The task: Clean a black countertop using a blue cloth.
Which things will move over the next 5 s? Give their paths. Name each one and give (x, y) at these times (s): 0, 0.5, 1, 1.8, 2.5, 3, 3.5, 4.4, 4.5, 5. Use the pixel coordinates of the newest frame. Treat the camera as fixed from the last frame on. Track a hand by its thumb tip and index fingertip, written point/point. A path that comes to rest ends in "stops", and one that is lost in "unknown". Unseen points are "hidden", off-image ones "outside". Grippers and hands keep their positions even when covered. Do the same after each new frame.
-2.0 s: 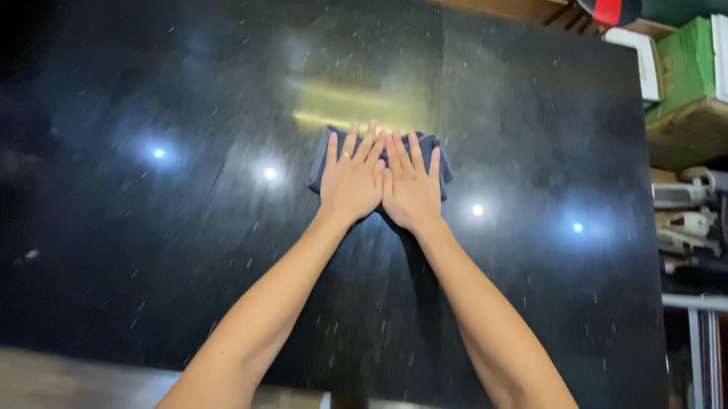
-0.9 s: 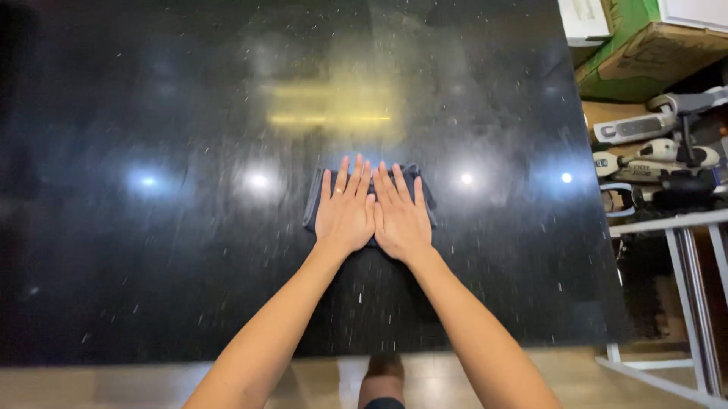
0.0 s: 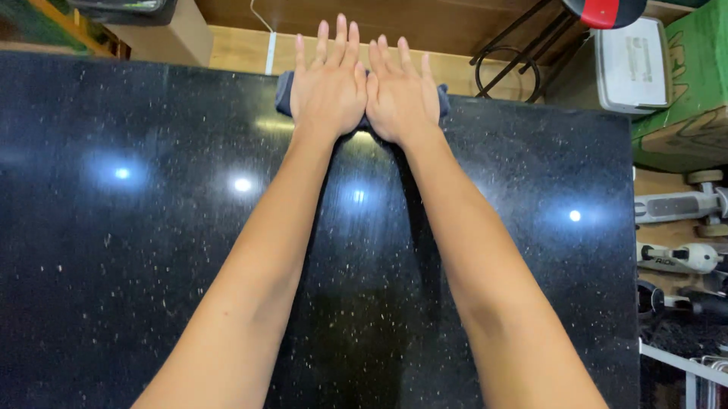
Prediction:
dark blue cloth: (364, 100) (364, 92) (392, 249) (419, 338) (415, 144) (409, 101) (430, 275) (463, 296) (464, 264) (467, 134)
left hand: (361, 66)/(351, 23) (362, 99)/(354, 54) (392, 262)/(383, 219) (424, 347)/(411, 304) (418, 148)/(404, 105) (412, 109)/(404, 67) (436, 292)/(428, 250) (474, 301)/(464, 259) (475, 271)/(465, 228) (481, 134)/(468, 91)
right hand: (370, 77)/(373, 42) (370, 108)/(375, 63) (397, 270)/(404, 227) (429, 353)/(434, 312) (425, 158)/(428, 117) (420, 118)/(417, 77) (441, 300)/(442, 259) (478, 309)/(481, 270) (481, 281)/(483, 241) (485, 143)/(488, 103)

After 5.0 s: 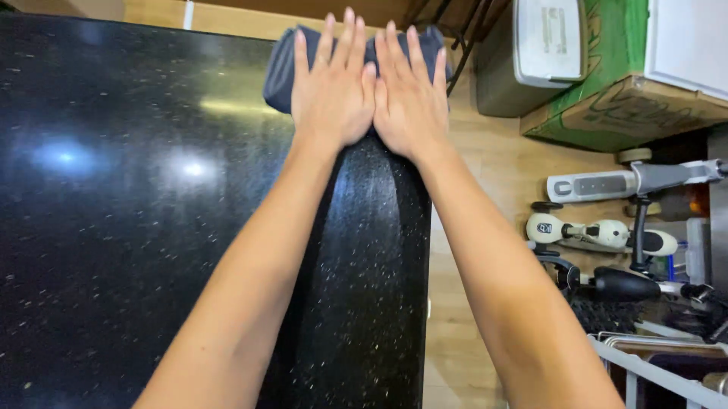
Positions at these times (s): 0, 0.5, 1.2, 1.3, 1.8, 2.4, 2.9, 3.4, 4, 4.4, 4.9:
dark blue cloth: (358, 70) (361, 13) (385, 244) (378, 286) outside (354, 398) (370, 372) (358, 365) (358, 366) (357, 392) (352, 403)
left hand: (371, 69)/(357, 18) (372, 30)/outside (392, 268)/(394, 225) (389, 309)/(390, 267) outside/(381, 407) outside/(350, 367) (323, 357)/(324, 340) (300, 337)/(302, 328) (295, 352)/(306, 326) outside/(274, 403) outside
right hand: (376, 81)/(381, 35) (380, 42)/outside (397, 276)/(409, 232) (394, 321)/(404, 278) outside outside/(367, 386) (407, 346)/(402, 332) (401, 335)/(402, 329) (398, 342)/(403, 328) (424, 384)/(428, 374) outside

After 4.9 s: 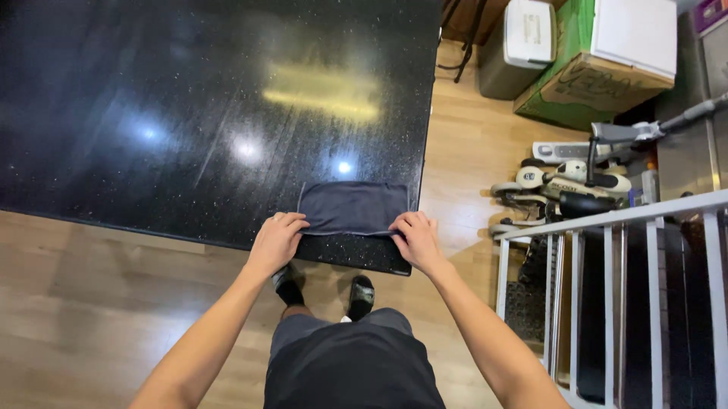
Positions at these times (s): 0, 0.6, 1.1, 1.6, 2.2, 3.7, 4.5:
dark blue cloth: (353, 209) (352, 120) (337, 120) (338, 163) (342, 167) (307, 54) (333, 174)
left hand: (300, 237)/(305, 227) (282, 71)/(283, 65) (257, 149)/(263, 138) (276, 140)/(277, 132) (300, 212)/(303, 208) (304, 50)/(304, 27) (337, 164)/(338, 137)
right hand: (395, 237)/(393, 230) (410, 79)/(412, 75) (418, 145)/(416, 141) (381, 138)/(386, 128) (389, 211)/(383, 205) (312, 57)/(307, 33) (343, 169)/(347, 144)

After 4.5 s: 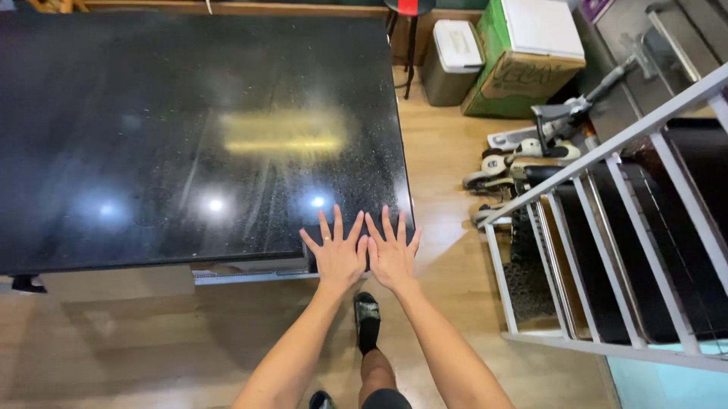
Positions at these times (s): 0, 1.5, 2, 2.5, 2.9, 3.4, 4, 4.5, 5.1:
dark blue cloth: (362, 250) (346, 47) (356, 128) (362, 238) (369, 139) (370, 60) (363, 98) (351, 213) (342, 194)
left hand: (364, 239)/(360, 213) (352, 27)/(338, 8) (358, 118)/(355, 96) (367, 234)/(367, 207) (376, 130)/(375, 108) (376, 47)/(378, 28) (368, 93)/(363, 68) (353, 210)/(347, 184) (345, 191)/(339, 165)
right hand: (370, 242)/(368, 216) (358, 31)/(372, 17) (361, 119)/(362, 96) (370, 235)/(376, 205) (378, 130)/(387, 105) (378, 51)/(385, 30) (371, 94)/(371, 68) (358, 209)/(356, 183) (348, 192)/(349, 163)

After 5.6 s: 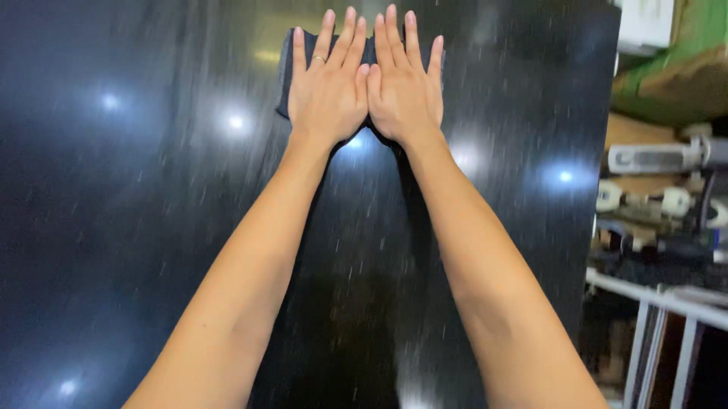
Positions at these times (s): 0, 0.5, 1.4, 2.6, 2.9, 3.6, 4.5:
dark blue cloth: (362, 80) outside (337, 267) (328, 19) outside (326, 131) (345, 230)
right hand: (373, 71)/(382, 20) outside (344, 260)/(347, 221) (338, 6)/outside outside (334, 131)/(341, 85) (352, 228)/(358, 189)

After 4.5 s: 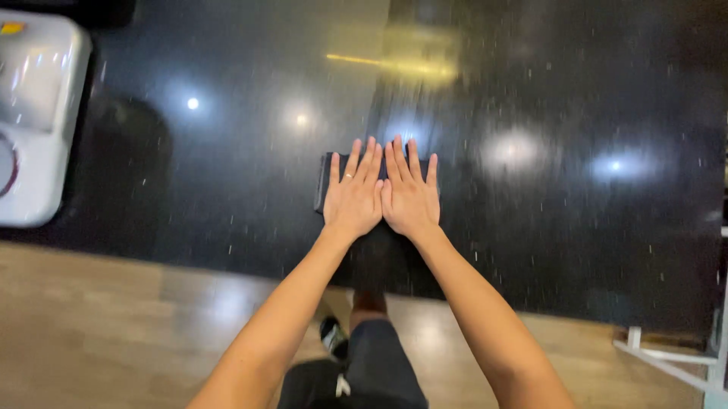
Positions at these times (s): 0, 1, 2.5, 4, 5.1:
dark blue cloth: (377, 185) outside (344, 198) hidden (316, 263)
left hand: (381, 184)/(377, 146) outside (345, 196)/(348, 164) unknown
right hand: (383, 184)/(391, 146) outside (352, 197)/(359, 164) unknown

